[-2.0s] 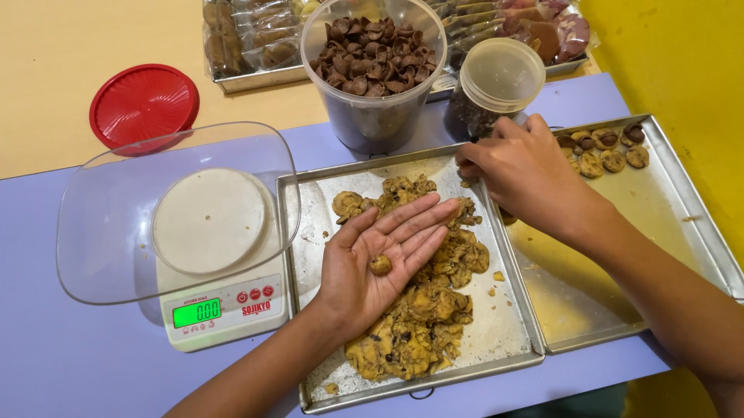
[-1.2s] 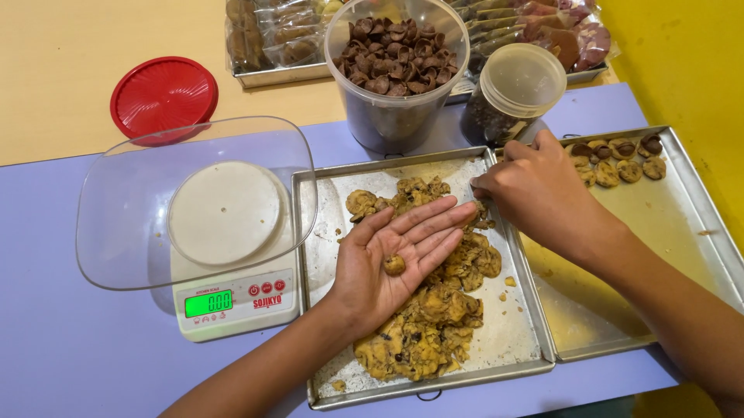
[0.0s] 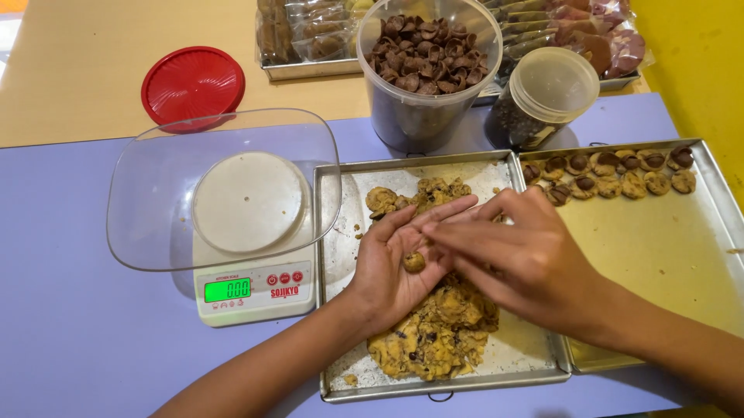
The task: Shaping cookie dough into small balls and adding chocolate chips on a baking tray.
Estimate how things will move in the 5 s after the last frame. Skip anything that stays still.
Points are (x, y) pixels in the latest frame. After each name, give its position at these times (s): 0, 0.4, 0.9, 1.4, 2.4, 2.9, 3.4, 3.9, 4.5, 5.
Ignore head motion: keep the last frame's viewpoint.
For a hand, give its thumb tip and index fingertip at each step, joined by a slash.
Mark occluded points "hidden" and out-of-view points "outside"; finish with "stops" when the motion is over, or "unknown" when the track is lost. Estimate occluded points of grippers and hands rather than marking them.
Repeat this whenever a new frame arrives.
small cookie dough ball: (414, 262) (409, 268) (404, 268) hidden hidden (433, 256) hidden hidden hidden hidden
left hand: (422, 208)/(469, 201) (419, 210)/(474, 202) (415, 206)/(472, 202) (426, 206)/(483, 203) (428, 214)/(450, 232) (424, 213)/(472, 214) (419, 209)/(477, 208) (421, 208)/(465, 213) (399, 221)/(436, 196) (400, 193)/(468, 179)
right hand: (444, 260)/(432, 230) (416, 277)/(409, 249) (418, 275)/(405, 252) (438, 291)/(426, 264) (426, 289)/(409, 238) (464, 288)/(436, 258) (421, 338)/(407, 283) (417, 311)/(398, 255) (370, 342)/(327, 233) (388, 394)/(322, 286)

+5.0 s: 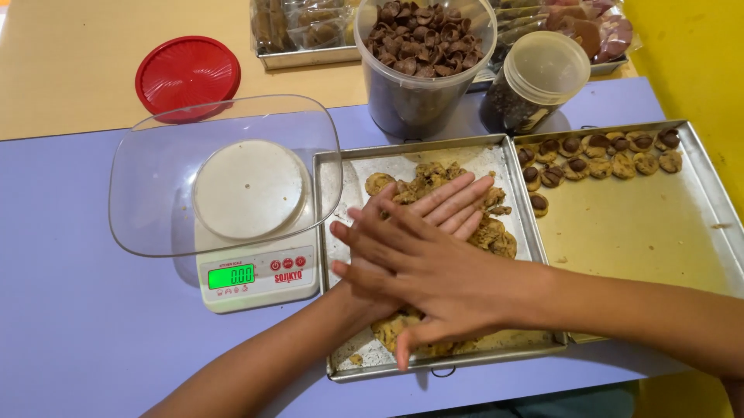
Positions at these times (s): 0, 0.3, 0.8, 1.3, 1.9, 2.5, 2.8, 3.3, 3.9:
small cookie dough ball: hidden hidden (413, 245) (419, 249) (418, 249) (416, 249) (415, 249) (423, 247) (431, 245)
left hand: (401, 175)/(466, 160) (381, 249)/(385, 175) (397, 184)/(428, 190) (400, 183)/(460, 177) (420, 180)/(469, 181) (499, 159)/(561, 159) (359, 171)/(453, 163) (354, 166)/(445, 174) (346, 166)/(426, 160)
right hand: (395, 367)/(328, 267) (383, 349)/(323, 247) (426, 240)/(388, 201) (433, 235)/(416, 236) (375, 319)/(351, 220) (410, 342)/(350, 194) (414, 239)/(397, 149) (388, 270)/(361, 159) (437, 254)/(433, 228)

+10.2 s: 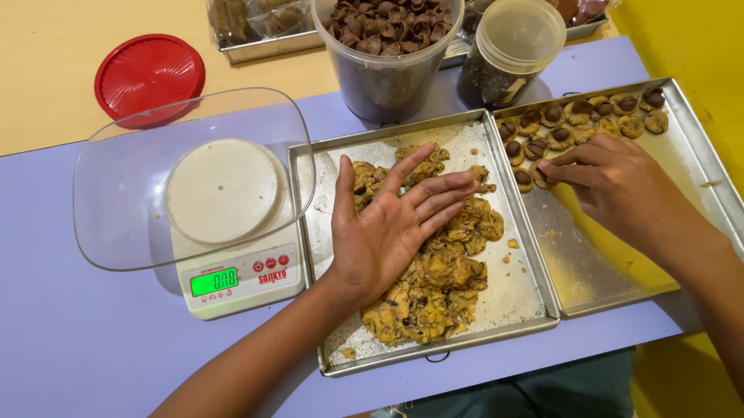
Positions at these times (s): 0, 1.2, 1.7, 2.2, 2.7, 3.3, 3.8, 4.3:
left hand: (347, 159)/(435, 146) (346, 158)/(435, 145) (350, 157)/(441, 144) (350, 155)/(441, 141) (364, 159)/(429, 196) (367, 161)/(411, 202) (379, 162)/(422, 211) (379, 167)/(425, 213)

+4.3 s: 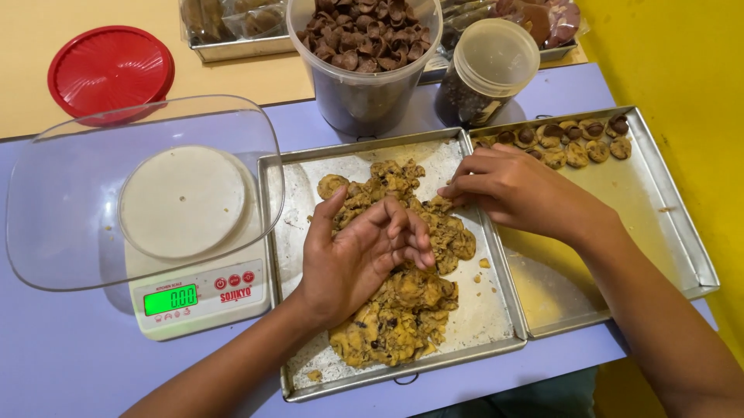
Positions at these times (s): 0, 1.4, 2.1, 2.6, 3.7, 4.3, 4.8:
rough piece of cookie dough: (443, 203) (442, 204) (450, 200) hidden (372, 233) stops
left hand: (344, 190)/(391, 238) (341, 188)/(384, 236) (339, 186)/(381, 234) (334, 190)/(378, 207) (328, 179)/(408, 169) (328, 174)/(408, 165) (328, 172)/(411, 169)
right hand: (458, 207)/(443, 196) (460, 203)/(445, 194) (450, 198)/(448, 187) (461, 190)/(466, 182) (455, 215)/(436, 188) (446, 214)/(441, 195) (459, 192)/(442, 187)

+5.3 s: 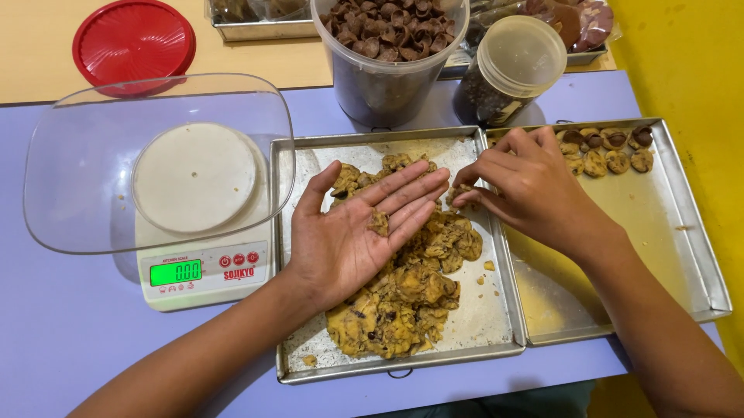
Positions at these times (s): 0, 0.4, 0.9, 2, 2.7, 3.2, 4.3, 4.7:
right hand: (457, 205)/(463, 182) (459, 200)/(465, 181) (474, 180)/(463, 168) (466, 188)/(456, 170) (457, 197)/(464, 180) (453, 202)/(468, 176) (457, 197)/(467, 182) (467, 189)/(455, 175)

